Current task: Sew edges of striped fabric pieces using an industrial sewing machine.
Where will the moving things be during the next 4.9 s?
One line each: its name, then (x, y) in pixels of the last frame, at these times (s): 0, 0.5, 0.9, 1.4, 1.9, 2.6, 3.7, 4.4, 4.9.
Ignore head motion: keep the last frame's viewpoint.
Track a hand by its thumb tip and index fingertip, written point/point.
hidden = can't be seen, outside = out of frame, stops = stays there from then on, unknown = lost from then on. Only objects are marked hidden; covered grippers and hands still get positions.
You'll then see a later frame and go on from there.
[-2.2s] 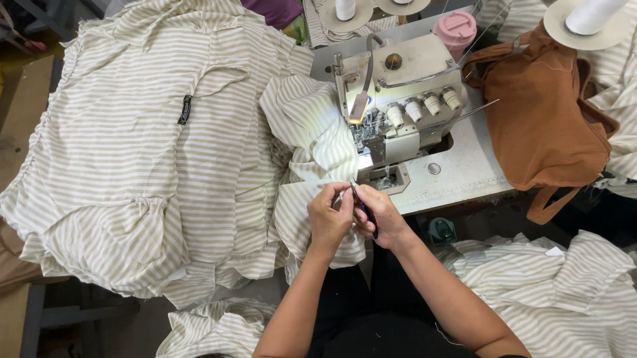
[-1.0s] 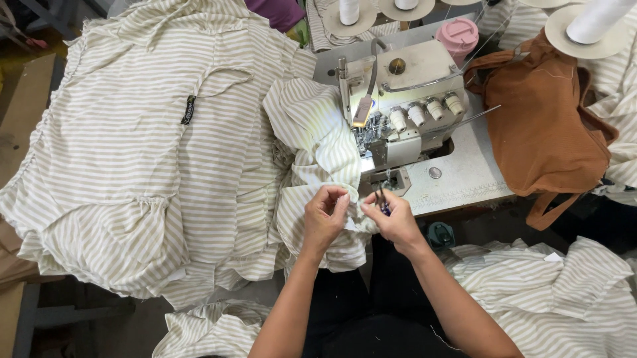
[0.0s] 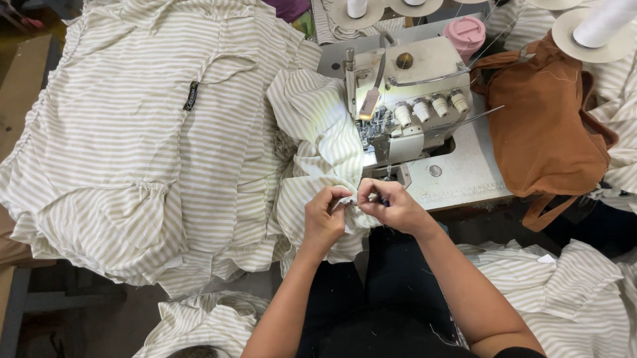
beige and white striped garment: (322, 161) (321, 163) (319, 161) (321, 169) (324, 175) (329, 174) (313, 186) (328, 179) (332, 179)
blue thread snips: (383, 201) (406, 184) (403, 187) (533, 178) (472, 197) (397, 221) (440, 182) (458, 186) (458, 186)
left hand: (348, 199)/(351, 195) (351, 194)/(349, 196) (339, 193)/(344, 199) (355, 243)/(356, 232) (375, 209)/(368, 198) (387, 201)/(381, 199) (341, 291)/(327, 293) (348, 242)/(349, 243) (367, 205)/(371, 205)
right hand: (355, 202)/(361, 202) (387, 187)/(392, 188) (378, 190)/(373, 188) (510, 160)/(518, 168) (402, 215)/(392, 207) (381, 220)/(388, 215) (431, 187)/(441, 173) (375, 263)/(378, 262) (382, 252)/(390, 235)

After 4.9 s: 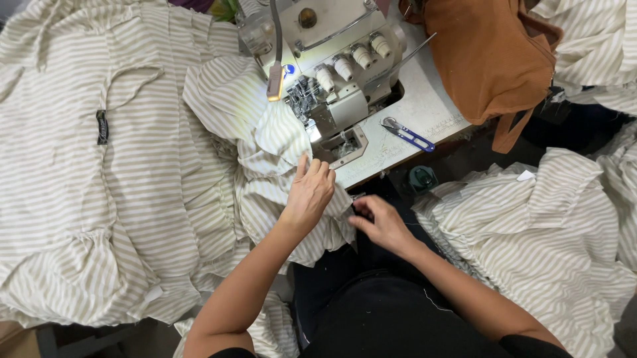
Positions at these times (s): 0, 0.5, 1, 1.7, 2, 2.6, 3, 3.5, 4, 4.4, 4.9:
beige and white striped garment: (279, 164) (270, 152) (267, 151) (271, 147) (266, 149) (265, 152) (264, 153) (263, 154) (270, 165) (265, 165) (241, 175)
left hand: (322, 180)/(326, 180) (292, 169)/(292, 174) (296, 179)/(291, 175) (313, 173)/(308, 172) (309, 173)/(306, 173) (308, 173)/(309, 176) (304, 186)/(300, 181) (310, 178)/(305, 178) (314, 235)/(320, 225) (334, 223)/(319, 208) (295, 231)/(281, 216)
right hand: (351, 221)/(355, 203) (332, 195)/(334, 190) (335, 183)/(333, 180) (337, 191)/(337, 184) (330, 184)/(331, 179) (320, 187)/(326, 192) (320, 188)/(326, 192) (321, 190)/(322, 189) (324, 186)/(332, 189) (307, 204)/(305, 183) (269, 227)/(262, 226)

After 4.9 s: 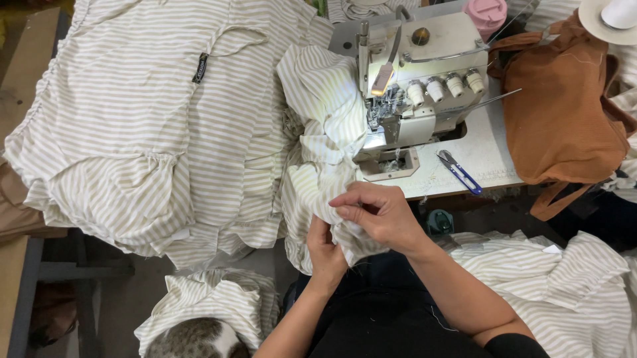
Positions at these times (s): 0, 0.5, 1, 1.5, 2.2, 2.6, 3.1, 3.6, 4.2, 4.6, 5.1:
left hand: (352, 222)/(343, 203) (300, 216)/(302, 210) (315, 212)/(311, 206) (326, 212)/(320, 207) (328, 208)/(319, 202) (335, 211)/(324, 205) (350, 221)/(340, 212) (350, 220)/(343, 217) (347, 219)/(343, 224) (348, 229)/(348, 229) (346, 231)/(352, 231)
right hand: (337, 208)/(331, 205) (337, 208)/(332, 192) (330, 196)/(327, 196) (329, 201)/(328, 203) (340, 201)/(339, 185) (349, 212)/(345, 221) (352, 220)/(349, 217) (351, 217)/(350, 216) (352, 217)/(351, 217) (358, 243)/(362, 222) (364, 246)/(368, 235)

